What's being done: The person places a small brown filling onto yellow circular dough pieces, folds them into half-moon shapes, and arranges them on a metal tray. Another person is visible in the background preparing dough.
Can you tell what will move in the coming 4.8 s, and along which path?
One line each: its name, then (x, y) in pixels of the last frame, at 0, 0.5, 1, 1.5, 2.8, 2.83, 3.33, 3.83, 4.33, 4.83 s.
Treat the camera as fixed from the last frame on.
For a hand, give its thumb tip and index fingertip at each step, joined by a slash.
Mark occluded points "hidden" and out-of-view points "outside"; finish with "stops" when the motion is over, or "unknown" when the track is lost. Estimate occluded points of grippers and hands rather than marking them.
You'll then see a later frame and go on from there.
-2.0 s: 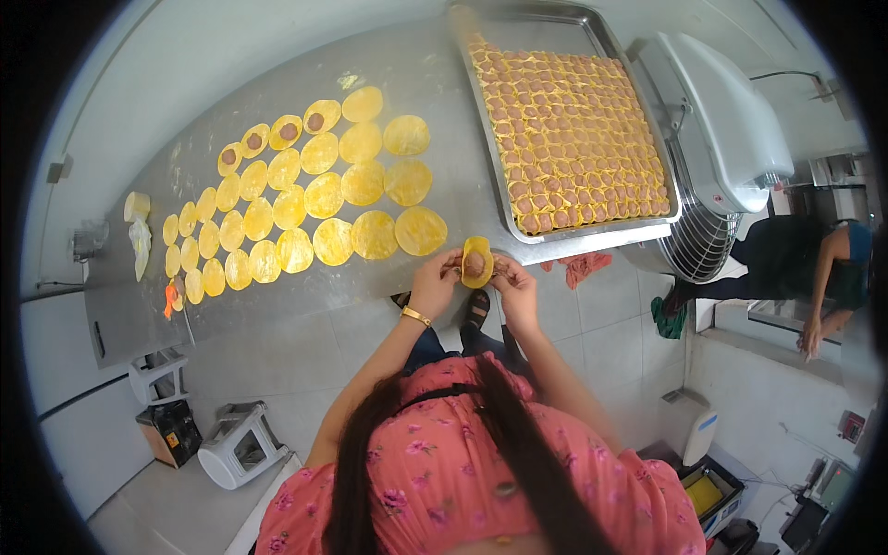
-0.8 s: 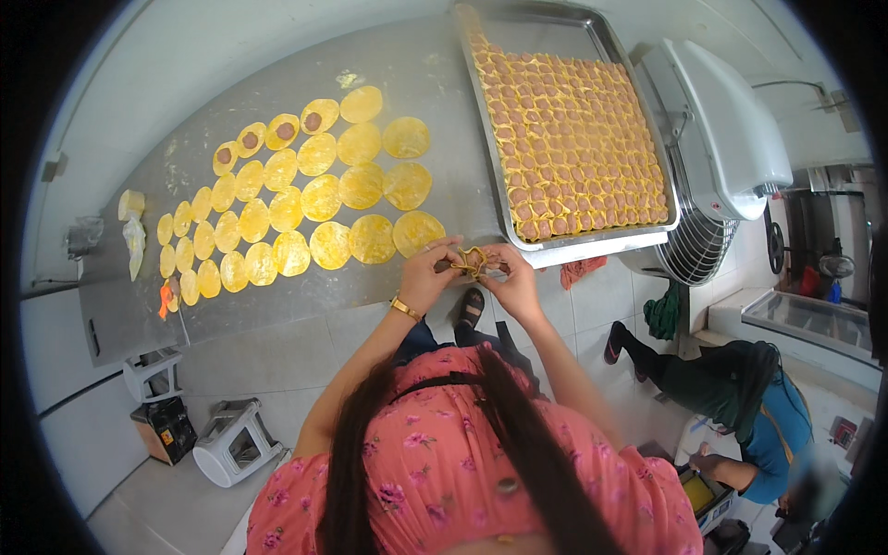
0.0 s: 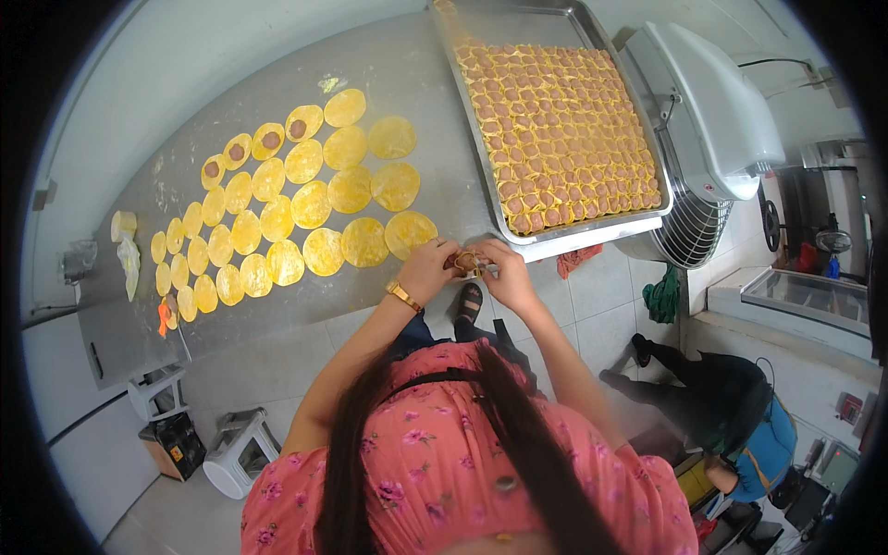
yellow dough wrapper with brown filling: (468, 261) (471, 259) (475, 259) (476, 257) (502, 34) (497, 35) (482, 52) (479, 56) (480, 49) hidden
left hand: (460, 269)/(456, 255) (463, 271)/(458, 255) (467, 269)/(463, 257) (466, 264)/(465, 253) (344, 310)/(338, 300) (345, 319)/(339, 310) (360, 329)/(353, 318) (361, 324)/(356, 311) (341, 302)/(336, 294) (209, 204)/(205, 207)
right hand: (484, 264)/(475, 248) (487, 269)/(480, 248) (487, 269)/(483, 245) (484, 269)/(483, 245) (503, 36)/(499, 27) (500, 38)/(495, 30) (491, 52)/(483, 54) (485, 55)/(479, 56) (487, 51)/(476, 51) (567, 48)/(549, 34)

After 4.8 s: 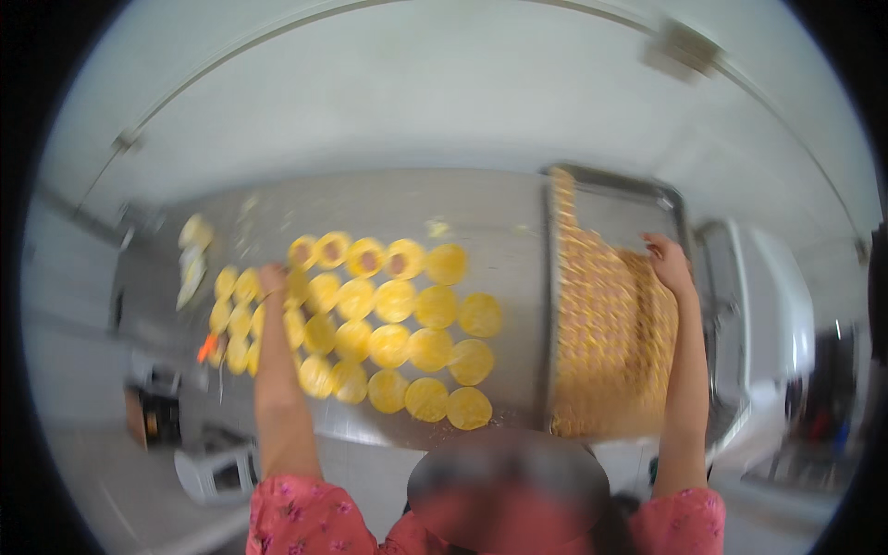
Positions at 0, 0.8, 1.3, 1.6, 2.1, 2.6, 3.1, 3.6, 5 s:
yellow dough wrapper with brown filling: (302, 253) (287, 243) (326, 377) (347, 418) (383, 418) (389, 420) (390, 422) (395, 419) (498, 416)
left hand: (287, 269)/(282, 269) (271, 242)/(278, 238) (282, 387)/(291, 377) (301, 432)/(308, 420) (330, 429)/(339, 414) (337, 431)/(345, 417) (339, 432)/(347, 419) (342, 430)/(350, 416) (477, 398)/(488, 382)
right hand: (655, 256)/(643, 236) (663, 324)/(660, 307) (597, 234)/(576, 221) (587, 236)/(570, 230) (588, 238)/(574, 231) (588, 239)/(574, 227) (592, 238)/(574, 233) (582, 236)/(564, 232) (525, 407)/(516, 402)

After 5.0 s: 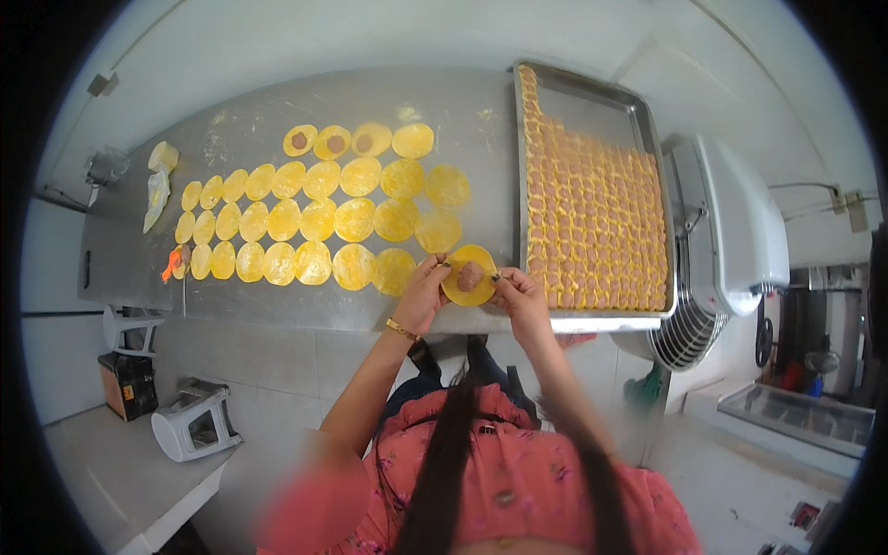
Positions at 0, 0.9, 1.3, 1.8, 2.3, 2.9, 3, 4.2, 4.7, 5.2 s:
yellow dough wrapper with brown filling: (469, 275) (484, 318) (488, 311) (486, 322) (483, 321) (482, 323) (482, 323) (482, 315) (486, 312) (485, 306)
left hand: (446, 267)/(457, 253) (467, 313)/(470, 303) (469, 314)/(468, 306) (468, 324)/(469, 316) (473, 326)/(476, 311) (472, 327)/(471, 313) (475, 328)/(473, 314) (474, 319)/(472, 309) (472, 319)/(478, 304) (473, 314)/(479, 297)
right hand: (497, 276)/(487, 272) (495, 327)/(499, 315) (496, 333)/(503, 316) (491, 336)/(497, 319) (493, 329)/(492, 310) (491, 328)/(490, 310) (491, 331)/(489, 311) (488, 326)/(489, 300) (493, 321)/(492, 300) (490, 317)/(491, 296)

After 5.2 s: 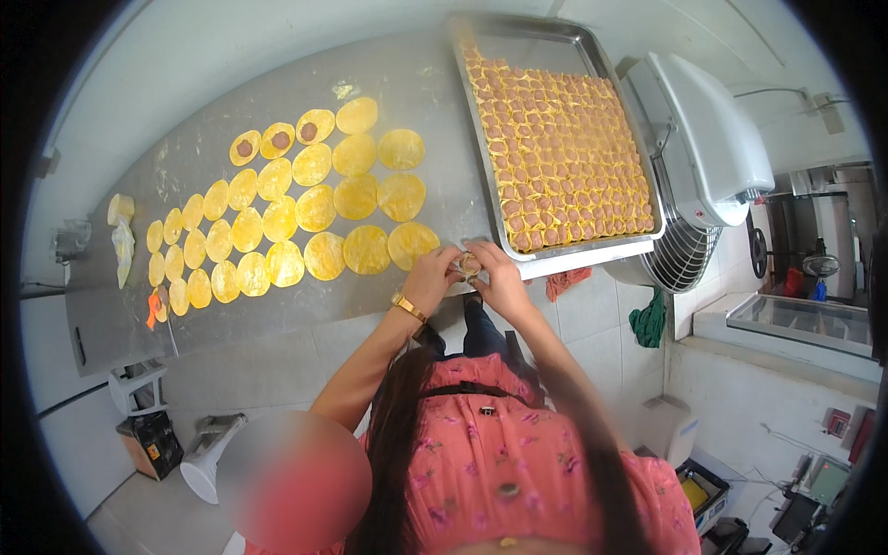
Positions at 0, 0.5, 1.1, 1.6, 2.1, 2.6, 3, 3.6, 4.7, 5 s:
yellow dough wrapper with brown filling: (469, 264) (467, 265) (468, 264) (467, 263) (463, 260) (459, 264) (551, 77) (504, 71) hidden hidden
left hand: (459, 274)/(460, 256) (455, 272)/(456, 255) (458, 272)/(457, 256) (457, 269)/(455, 258) (455, 268)/(453, 256) (448, 272)/(445, 257) (365, 281)/(360, 272) (376, 301)/(369, 291) (236, 187)/(231, 189) (240, 174)/(233, 176)
right hand: (477, 273)/(472, 251) (478, 273)/(471, 251) (476, 270)/(470, 252) (473, 272)/(468, 249) (472, 269)/(464, 252) (473, 267)/(462, 249) (549, 87)/(546, 67) (512, 73)/(498, 70) (596, 97)/(591, 84) (629, 222)/(630, 208)

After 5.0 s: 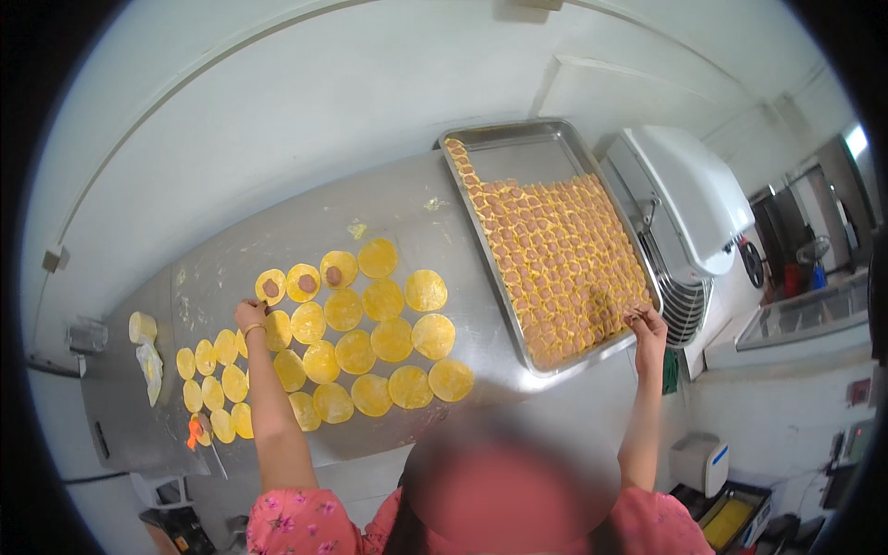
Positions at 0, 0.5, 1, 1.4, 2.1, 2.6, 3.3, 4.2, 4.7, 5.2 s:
yellow dough wrapper with brown filling: (271, 287) (259, 283) (254, 358) (346, 511) (398, 520) (410, 502) (487, 385) (502, 401) stops
left hand: (262, 302)/(255, 304) (245, 284)/(251, 279) (237, 377)/(238, 361) (327, 536)/(323, 523) (367, 547)/(362, 533) (372, 531)/(369, 519) (425, 396)/(425, 375) (482, 400)/(483, 382) stops
right hand: (632, 316)/(631, 302) (599, 351)/(595, 339) (566, 195)/(557, 188) (507, 173)/(491, 169) (484, 185)/(471, 179) (480, 183)/(469, 182) (499, 233)/(483, 232) (515, 395)/(509, 382) (512, 397)/(511, 382) (516, 398)/(515, 385)

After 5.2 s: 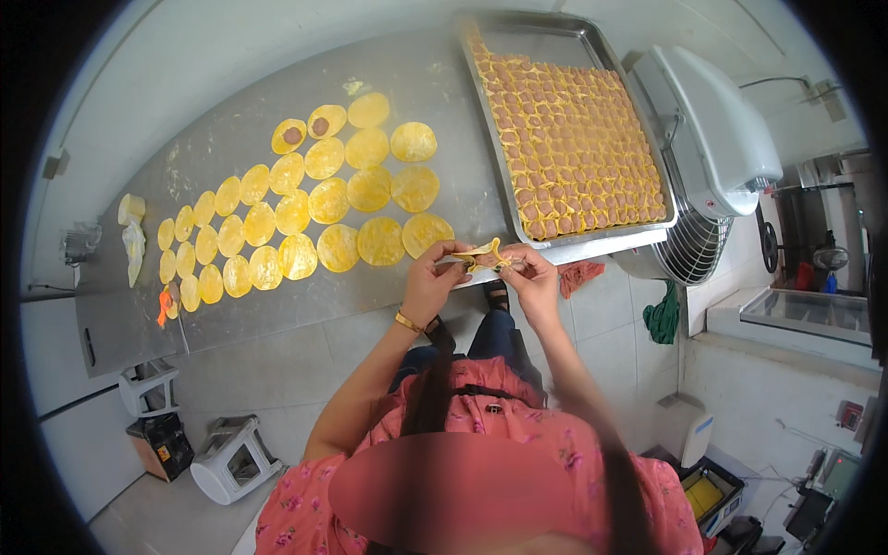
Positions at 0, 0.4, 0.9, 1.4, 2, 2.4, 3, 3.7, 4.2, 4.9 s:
left hand: (462, 266)/(463, 248) (472, 274)/(469, 269) (475, 278)/(474, 260) (474, 275)/(469, 260) (473, 274)/(471, 258) (476, 274)/(471, 260) (476, 272)/(470, 260) (474, 268)/(468, 256) (475, 267)/(470, 250) (461, 270)/(459, 251)
right hand: (499, 271)/(500, 253) (496, 278)/(496, 254) (496, 272)/(490, 257) (494, 272)/(485, 254) (493, 274)/(484, 250) (490, 275)/(482, 251) (493, 273)/(487, 251) (493, 268)/(484, 247) (487, 266)/(483, 250) (493, 261)/(482, 241)

